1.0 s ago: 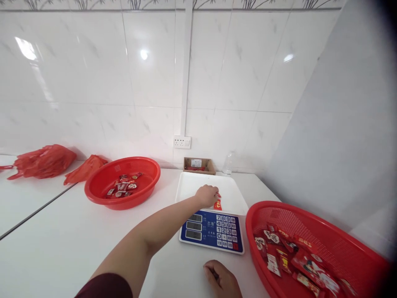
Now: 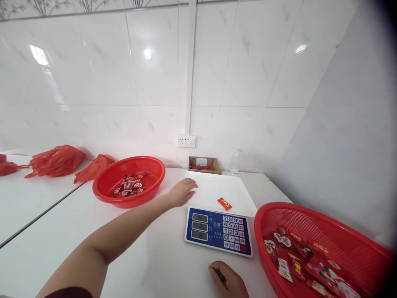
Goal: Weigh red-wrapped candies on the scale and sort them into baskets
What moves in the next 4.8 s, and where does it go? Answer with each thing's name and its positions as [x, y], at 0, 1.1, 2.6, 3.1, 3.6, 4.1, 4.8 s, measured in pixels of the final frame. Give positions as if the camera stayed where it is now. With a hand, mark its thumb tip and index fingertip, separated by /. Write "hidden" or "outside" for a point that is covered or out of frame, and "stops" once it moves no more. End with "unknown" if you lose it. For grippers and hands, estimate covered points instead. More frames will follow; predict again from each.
orange-red candy with yellow print: [225, 204] [144, 178] hidden hidden hidden hidden hidden
left hand: [187, 188]/[191, 186] [148, 176]/[150, 174] [180, 243]/[182, 242] [194, 255]/[195, 256] [237, 275]/[236, 279] [231, 282]/[235, 286] [229, 280]/[234, 285]
right hand: [211, 267]/[209, 277] [211, 268]/[210, 278] outside/[236, 294] outside outside [313, 272]/[312, 265] [312, 257]/[308, 250]

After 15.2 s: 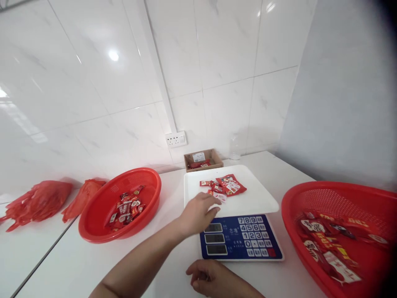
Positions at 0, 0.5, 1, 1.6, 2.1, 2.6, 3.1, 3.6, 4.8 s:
white candy packet with red picture: [220, 197] [221, 194] [210, 205] [219, 203] [212, 208] [220, 208] [215, 210] stops
left hand: [219, 210]/[224, 207] [222, 194]/[224, 197] [211, 198]/[210, 196] [210, 198]/[209, 193] [200, 196]/[198, 186] [212, 208]/[209, 193] [207, 203]/[211, 200] [204, 201]/[206, 196] [202, 199]/[201, 196]
right hand: [195, 286]/[184, 278] [194, 274]/[188, 269] [224, 225]/[211, 237] [224, 202]/[219, 214] [209, 213]/[206, 220] [216, 210]/[215, 217] [218, 209]/[217, 213] [218, 208]/[215, 212] [217, 206]/[218, 216]

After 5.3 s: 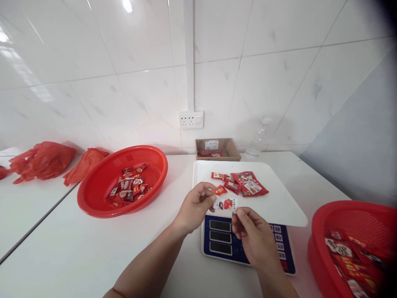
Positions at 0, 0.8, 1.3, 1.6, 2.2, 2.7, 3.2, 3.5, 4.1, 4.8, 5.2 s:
white candy packet with red picture: [225, 204] [227, 206] [226, 206] [226, 206] [227, 205] [227, 206] [227, 206] [227, 206] [229, 203] [232, 211] [237, 217]
left hand: [219, 196]/[217, 191] [229, 202]/[224, 194] [231, 203]/[226, 194] [231, 203]/[226, 195] [230, 201]/[225, 195] [231, 201]/[225, 196] [230, 202]/[226, 196] [230, 202]/[226, 196] [225, 198]/[222, 193] [227, 201]/[223, 193] [233, 209]/[228, 199]
right hand: [236, 209]/[235, 219] [235, 210]/[233, 220] [233, 210]/[230, 220] [234, 210]/[231, 221] [234, 209]/[230, 218] [234, 209]/[230, 217] [234, 209]/[230, 216] [234, 209]/[229, 216] [239, 207]/[235, 212] [240, 209]/[232, 218] [233, 212]/[229, 227]

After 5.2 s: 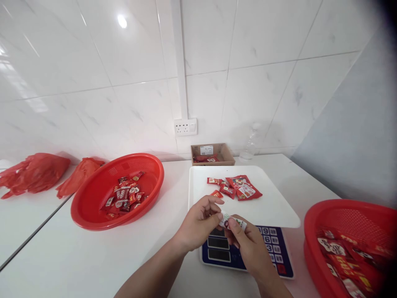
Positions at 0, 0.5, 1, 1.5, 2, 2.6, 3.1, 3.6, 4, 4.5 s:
white candy packet with red picture: [232, 222] [234, 224] [228, 219] [224, 225] [226, 223] [229, 229] [239, 235] [236, 237] [233, 229] [237, 231]
left hand: [227, 214]/[223, 205] [229, 216]/[225, 207] [230, 217]/[224, 219] [238, 226]/[227, 239] [238, 226]/[229, 238] [237, 227]/[226, 245] [232, 223]/[225, 242] [251, 245]/[230, 246] [236, 223]/[233, 240] [230, 216]/[223, 236]
right hand: [228, 218]/[225, 233] [230, 219]/[227, 234] [233, 217]/[228, 235] [231, 226]/[231, 244] [236, 226]/[231, 244] [235, 233]/[230, 250] [231, 232]/[233, 244] [231, 231]/[234, 250] [239, 225]/[233, 243] [226, 225]/[231, 243]

